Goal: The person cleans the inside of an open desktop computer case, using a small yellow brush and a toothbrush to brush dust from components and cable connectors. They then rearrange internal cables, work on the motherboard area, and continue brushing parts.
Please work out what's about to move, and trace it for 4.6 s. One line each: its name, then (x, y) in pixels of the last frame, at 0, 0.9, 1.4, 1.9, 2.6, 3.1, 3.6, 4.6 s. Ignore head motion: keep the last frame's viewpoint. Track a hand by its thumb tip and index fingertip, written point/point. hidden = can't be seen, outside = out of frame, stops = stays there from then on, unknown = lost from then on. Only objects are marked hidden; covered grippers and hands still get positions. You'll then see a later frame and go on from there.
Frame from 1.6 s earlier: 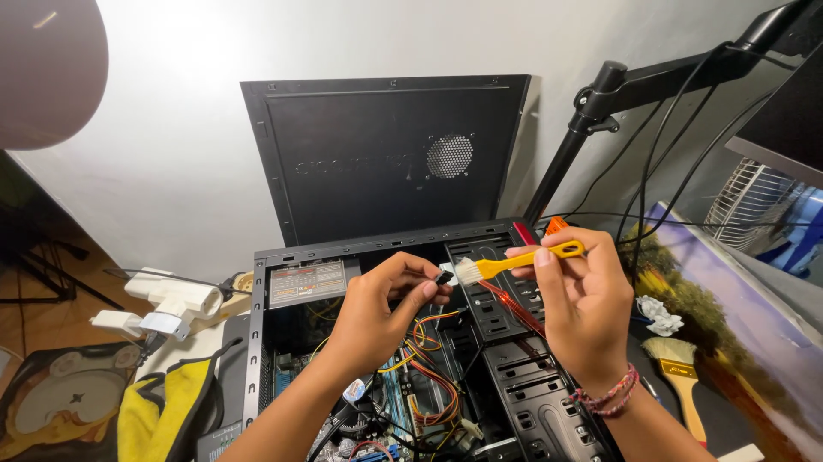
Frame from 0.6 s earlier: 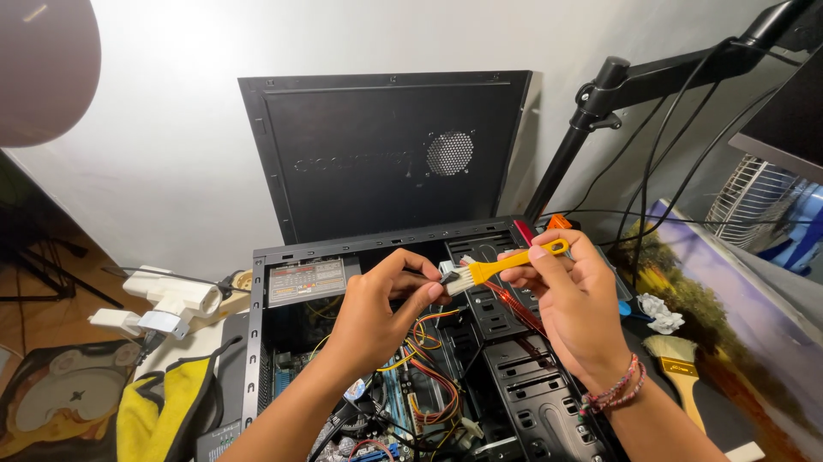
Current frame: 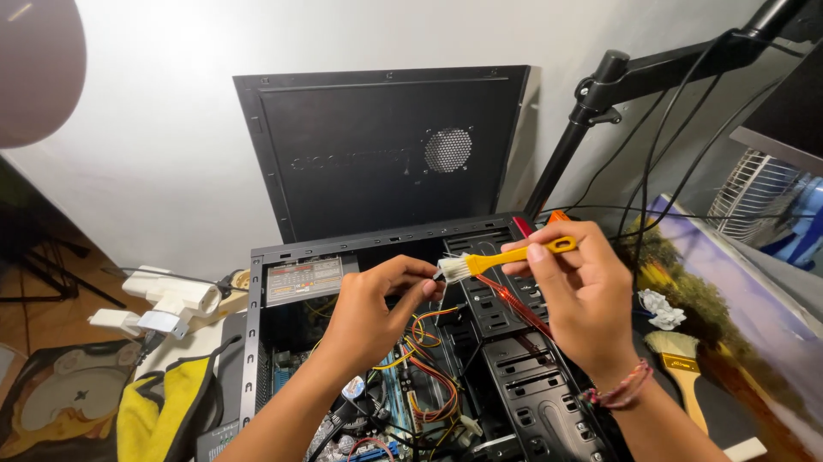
small yellow brush: (504, 257) (499, 258) (502, 257) (495, 260) (510, 253) (499, 265) (493, 275) (493, 275)
black SATA cable: (433, 277) (424, 284) (432, 285) (428, 290) (434, 284) (427, 277) (383, 277) (414, 320)
left hand: (429, 286)/(431, 274) (440, 297)/(416, 276) (436, 303)/(422, 270) (433, 303)/(432, 239) (431, 296)/(436, 263) (425, 282)/(430, 251) (390, 244)/(387, 212) (395, 336)/(421, 331)
right hand: (537, 250)/(535, 241) (524, 254)/(528, 239) (530, 251)/(532, 241) (517, 252)/(517, 242) (525, 262)/(526, 254) (499, 276)/(502, 262) (415, 456)/(417, 435) (445, 361)/(431, 356)

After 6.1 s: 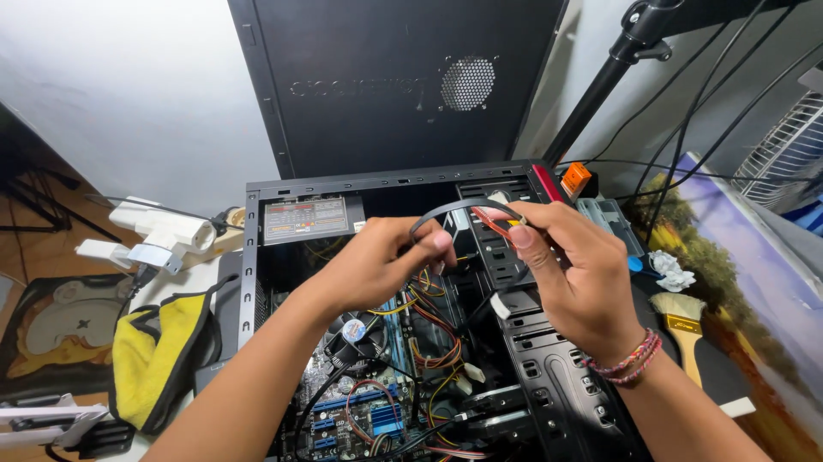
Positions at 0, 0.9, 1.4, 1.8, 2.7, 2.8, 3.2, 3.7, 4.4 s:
black SATA cable: (469, 203) (481, 197) (486, 242) (524, 361) (410, 369) (415, 380) (414, 365) (408, 368) (417, 376)
left hand: (446, 240)/(446, 263) (453, 346)/(447, 327) (455, 292)/(450, 255) (443, 315)/(461, 261) (391, 421)/(383, 423) (386, 453)/(378, 456) outside/(390, 452) (385, 418)/(390, 401) (372, 409)/(368, 405)
right hand: (512, 228)/(502, 209) (537, 209)/(533, 191) (516, 275)/(490, 254) (479, 306)/(471, 303) (425, 376)/(419, 361) (428, 382)/(423, 366) (425, 366)/(424, 354) (416, 370)/(415, 354) (427, 384)/(427, 373)

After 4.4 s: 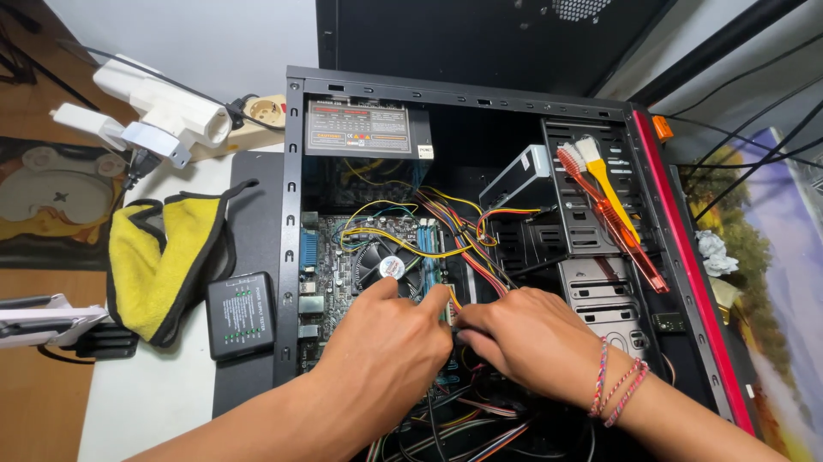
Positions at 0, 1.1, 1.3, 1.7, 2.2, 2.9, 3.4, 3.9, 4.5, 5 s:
black SATA cable: (455, 329) (463, 340) (462, 344) (452, 349) (449, 358) stops
left hand: (409, 359)/(405, 355) (446, 402)/(459, 362) (439, 413)/(465, 361) (428, 415)/(471, 361) (424, 418)/(427, 397) (389, 437)/(397, 418) stops
right hand: (468, 340)/(467, 326) (480, 348)/(479, 332) (470, 348)/(486, 338) (483, 355)/(494, 350) (464, 352)/(474, 343) (465, 350)/(474, 352) (464, 351)/(472, 352) (466, 351)/(477, 355) (460, 357)/(475, 354) (463, 353)/(471, 348)

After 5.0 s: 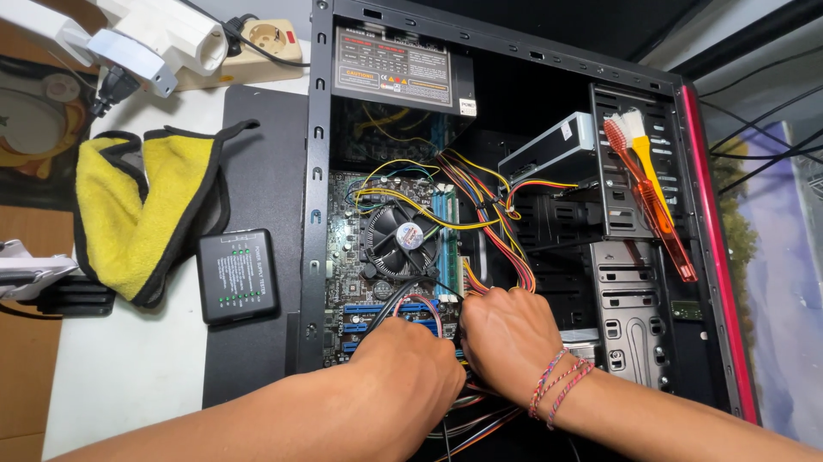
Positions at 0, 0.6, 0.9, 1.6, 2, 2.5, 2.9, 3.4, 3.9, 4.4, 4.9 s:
black SATA cable: (459, 339) (459, 340) (460, 338) (460, 339) (459, 338) (475, 328) (496, 317) (488, 317) (480, 320) (465, 319) (464, 322)
left hand: (399, 425)/(410, 400) (406, 426)/(413, 400) (399, 433)/(413, 402) (402, 434)/(415, 403) (395, 437)/(411, 403) (400, 427)/(415, 398) (413, 403)/(423, 372) (398, 408)/(474, 332) (407, 409)/(480, 348) (442, 408)/(472, 358) (452, 419)/(472, 370)
right hand: (475, 333)/(483, 329) (472, 336)/(485, 335) (469, 341)/(483, 337) (472, 343)/(485, 341) (469, 337)/(481, 335) (494, 338)/(493, 323) (527, 324)/(515, 314) (519, 321)/(515, 324) (486, 322)/(510, 313) (476, 338)/(492, 336) (478, 342)/(484, 335)

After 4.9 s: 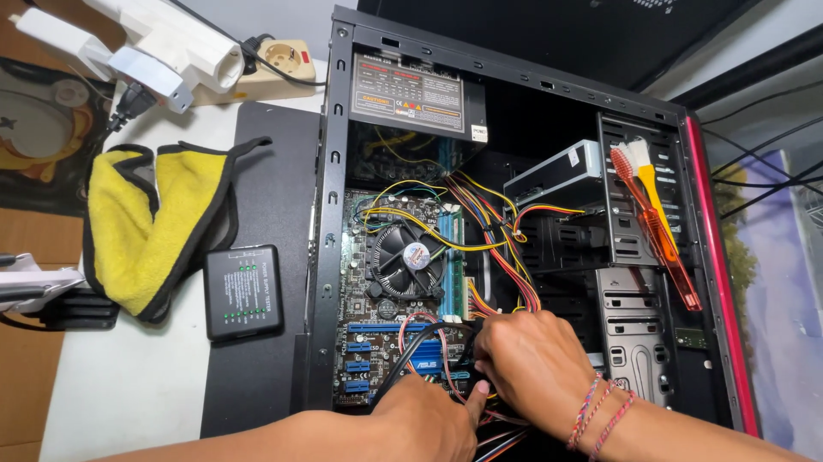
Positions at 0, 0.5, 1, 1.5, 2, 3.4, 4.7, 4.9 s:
black SATA cable: (469, 343) (469, 347) (469, 349) (468, 350) (466, 348) (560, 330) (609, 356) (600, 364)
left hand: (455, 441)/(475, 391) (450, 451)/(472, 397) (438, 452)/(462, 402) (434, 457)/(445, 415) (431, 452)/(449, 408) (482, 398)/(457, 390) (515, 339)/(515, 346) (520, 337)/(511, 339)
right hand: (484, 364)/(490, 356) (489, 375)/(494, 372) (491, 381)/(491, 373) (485, 376)/(488, 370) (474, 369)/(487, 361) (580, 340)/(585, 342) (641, 383)/(630, 364) (626, 391)/(622, 372)

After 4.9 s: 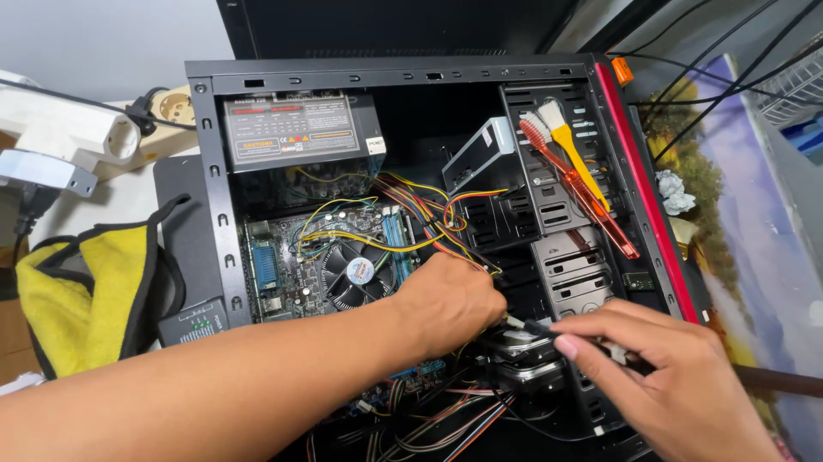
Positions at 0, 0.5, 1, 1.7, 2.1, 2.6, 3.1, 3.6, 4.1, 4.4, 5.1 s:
black SATA cable: (543, 330) (532, 318) (455, 316) (417, 333) (416, 342) (416, 344) (416, 342) (411, 342) (408, 337) stops
left hand: (476, 316)/(470, 320) (446, 373)/(447, 333) (418, 394)/(428, 311) (370, 399)/(397, 378) (369, 401)/(397, 383) (370, 401)/(397, 379) (375, 414)/(401, 382) (378, 413)/(400, 377) (378, 414)/(399, 377) (378, 421)/(400, 379) (393, 408)/(398, 378)
right hand: (569, 351)/(565, 331) (547, 335)/(551, 315) (463, 330)/(463, 320) (439, 334)/(451, 333) (437, 343)/(453, 342) (440, 346)/(455, 345) (435, 348)/(448, 350) (425, 347)/(439, 349) (426, 347)/(438, 348) (426, 350)/(439, 351) (424, 345)/(430, 345)

